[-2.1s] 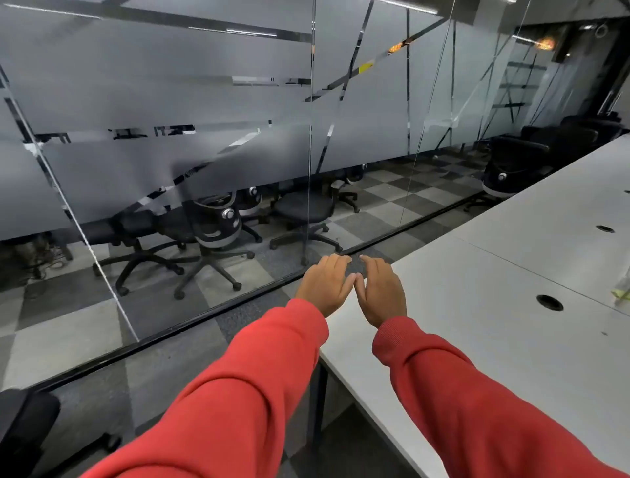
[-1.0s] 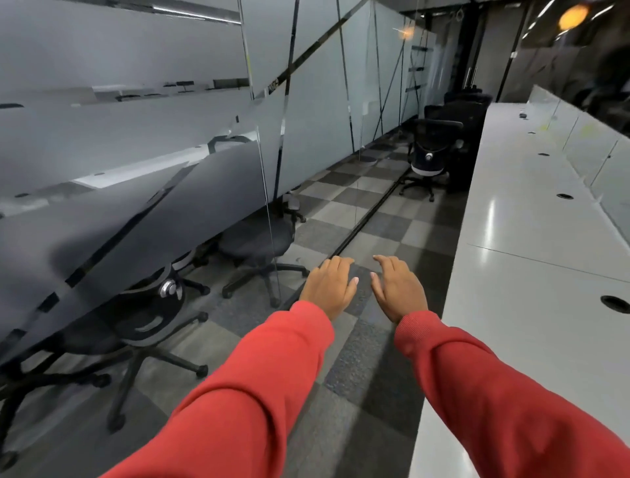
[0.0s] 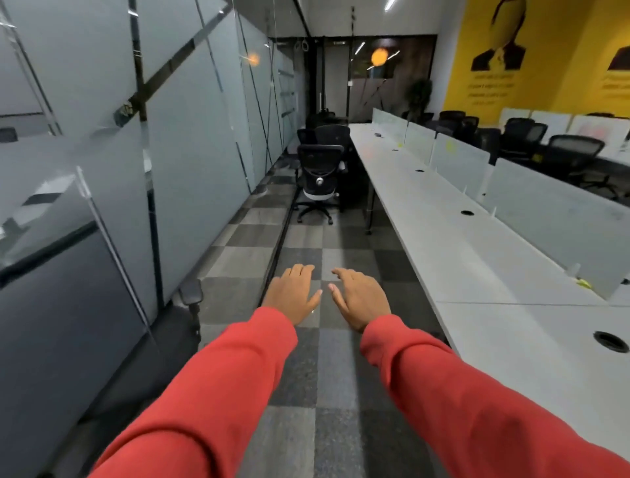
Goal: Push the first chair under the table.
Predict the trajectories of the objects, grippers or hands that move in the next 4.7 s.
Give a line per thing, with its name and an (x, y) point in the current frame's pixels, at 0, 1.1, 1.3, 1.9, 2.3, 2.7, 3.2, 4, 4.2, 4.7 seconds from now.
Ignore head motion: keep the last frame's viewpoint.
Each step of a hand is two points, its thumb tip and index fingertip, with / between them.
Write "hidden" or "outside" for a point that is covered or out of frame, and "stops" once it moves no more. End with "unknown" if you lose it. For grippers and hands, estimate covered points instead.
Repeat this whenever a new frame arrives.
left hand: (317, 286)/(309, 263) (324, 195)/(322, 186) (318, 188)/(317, 179) (319, 167)/(317, 162) (324, 156)/(322, 152) (318, 144)/(317, 141) (314, 132)/(313, 129) (317, 143)/(316, 139) (318, 146)/(316, 145) (319, 147)/(313, 149)
right hand: (331, 282)/(334, 272) (330, 187)/(331, 186) (324, 179)/(326, 178) (322, 163)/(324, 165) (325, 157)/(325, 156) (322, 143)/(323, 142) (319, 135)/(320, 132) (323, 144)/(323, 139) (324, 148)/(324, 144) (324, 154)/(325, 151)

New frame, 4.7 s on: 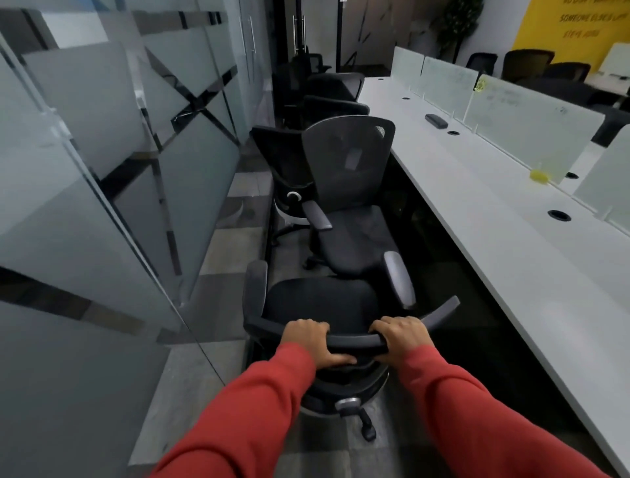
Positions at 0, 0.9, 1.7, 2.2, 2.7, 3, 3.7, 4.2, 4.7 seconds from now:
black mesh office chair: (335, 340) (344, 395) (371, 453) (408, 432) (442, 400) (442, 388) (436, 362) (435, 350) (419, 356)
left hand: (357, 360)/(323, 337) outside/(356, 443) outside outside/(394, 452) (441, 423)/(416, 371) (430, 376)/(420, 336) (402, 306)/(417, 300) (381, 291)/(396, 279) (352, 277)/(369, 271)
right hand: (382, 371)/(379, 343) (426, 462)/(421, 434) outside outside (465, 441)/(478, 423) (446, 394)/(458, 374) (413, 328)/(438, 332) (385, 294)/(415, 313) (356, 281)/(383, 310)

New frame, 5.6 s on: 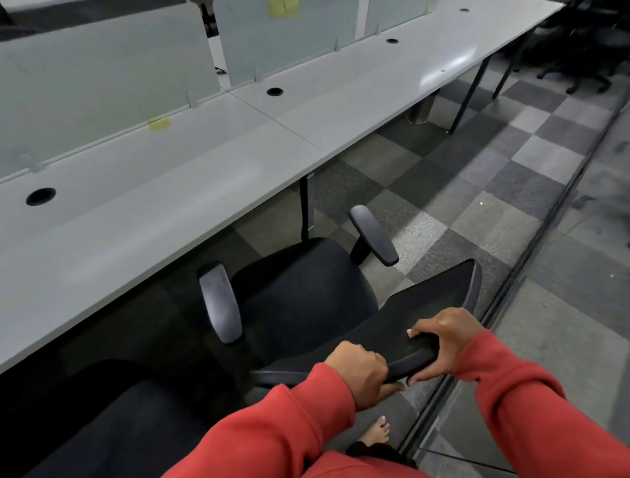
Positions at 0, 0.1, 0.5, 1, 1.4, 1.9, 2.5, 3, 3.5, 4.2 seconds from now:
black mesh office chair: (335, 325) (341, 322) (391, 297) (450, 246) (492, 201) (512, 162) (530, 119) (568, 94) (585, 81) (584, 67)
left hand: (401, 381)/(370, 361) (411, 380)/(377, 360) (429, 352)/(398, 326) (462, 277)/(428, 251) (504, 220)/(471, 204) (522, 169)/(495, 160) (538, 124)/(517, 118) (569, 99)/(548, 92) (587, 85)/(566, 81) (596, 67)/(578, 72)
right hand: (407, 374)/(413, 339) (415, 370)/(422, 340) (435, 349)/(451, 326) (466, 275)/(476, 263) (503, 218)/(511, 214) (522, 170)/(531, 171) (539, 126)/(548, 128) (568, 100)/(574, 105) (589, 85)/(592, 90) (618, 63)/(614, 74)

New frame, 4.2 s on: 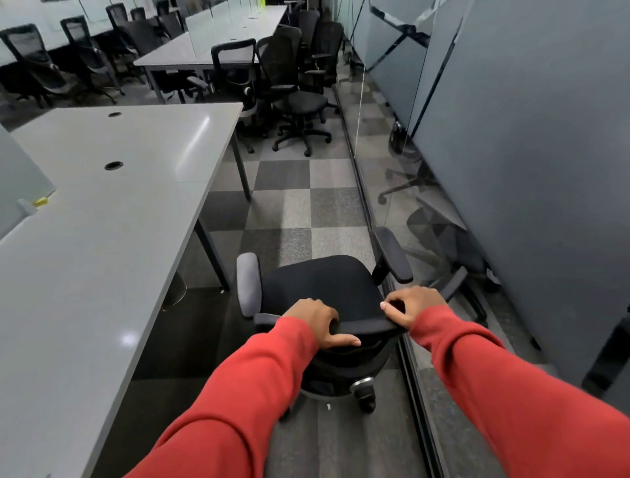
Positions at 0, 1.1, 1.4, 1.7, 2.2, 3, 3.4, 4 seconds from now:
black mesh office chair: (333, 320) (325, 207) (304, 185) (292, 172) (291, 150) (277, 127) (268, 121) (267, 117)
left hand: (359, 344)/(330, 325) (327, 195)/(307, 208) (301, 173)/(286, 188) (292, 157)/(277, 175) (287, 143)/(279, 155) (278, 121)/(275, 132) (266, 114)/(264, 126) (257, 106)/(257, 118)
right hand: (382, 304)/(384, 303) (339, 192)/(344, 202) (316, 175)/(323, 184) (306, 160)/(312, 168) (302, 138)/(305, 144) (287, 111)/(288, 118) (271, 105)/(271, 112) (260, 107)/(262, 110)

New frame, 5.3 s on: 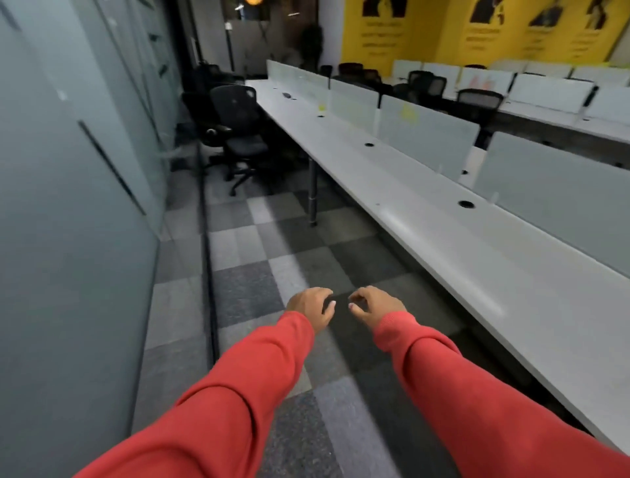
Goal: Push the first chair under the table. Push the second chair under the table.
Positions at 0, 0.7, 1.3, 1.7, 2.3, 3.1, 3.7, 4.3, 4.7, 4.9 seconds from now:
left hand: (331, 300)/(327, 292) (277, 245)/(272, 239) (271, 201)/(266, 196) (258, 178)/(253, 172) (254, 151)/(251, 147) (237, 119)/(234, 116) (228, 112)/(226, 110) (227, 105)/(225, 104) (220, 104)/(218, 103) (216, 101)/(215, 100)
right hand: (348, 305)/(349, 299) (286, 241)/(285, 237) (284, 203)/(283, 201) (268, 181)/(267, 179) (261, 153)/(260, 153) (245, 126)/(243, 123) (233, 114)/(234, 109) (232, 106)/(231, 104) (227, 106)/(227, 106) (222, 104)/(222, 104)

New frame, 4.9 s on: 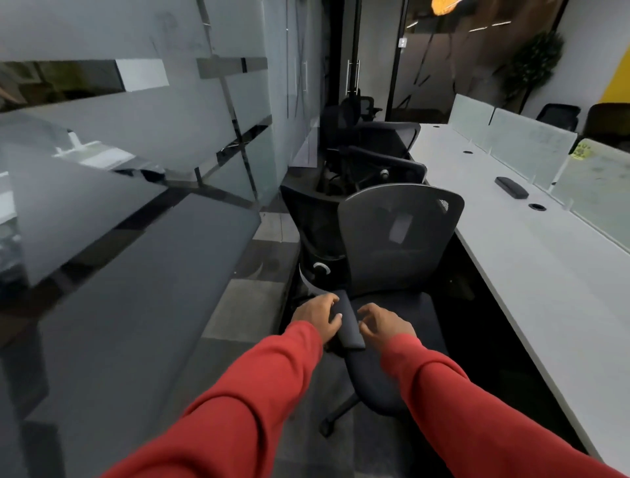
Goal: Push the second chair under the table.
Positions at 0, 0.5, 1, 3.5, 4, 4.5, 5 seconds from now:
gray-backed office chair missing an armrest pad: (394, 291) (394, 291) (394, 291) (386, 326) (399, 348) (413, 382) (451, 460)
left hand: (341, 313)/(337, 298) (344, 269)/(346, 258) (337, 221)/(341, 215) (382, 330)/(384, 309) (395, 328)/(378, 304) (413, 399)/(398, 356) (433, 472)/(427, 413)
right hand: (362, 324)/(360, 314) (355, 273)/(354, 269) (353, 214)/(349, 215) (378, 318)/(395, 316) (427, 349)/(466, 351) (460, 427)/(512, 434) outside

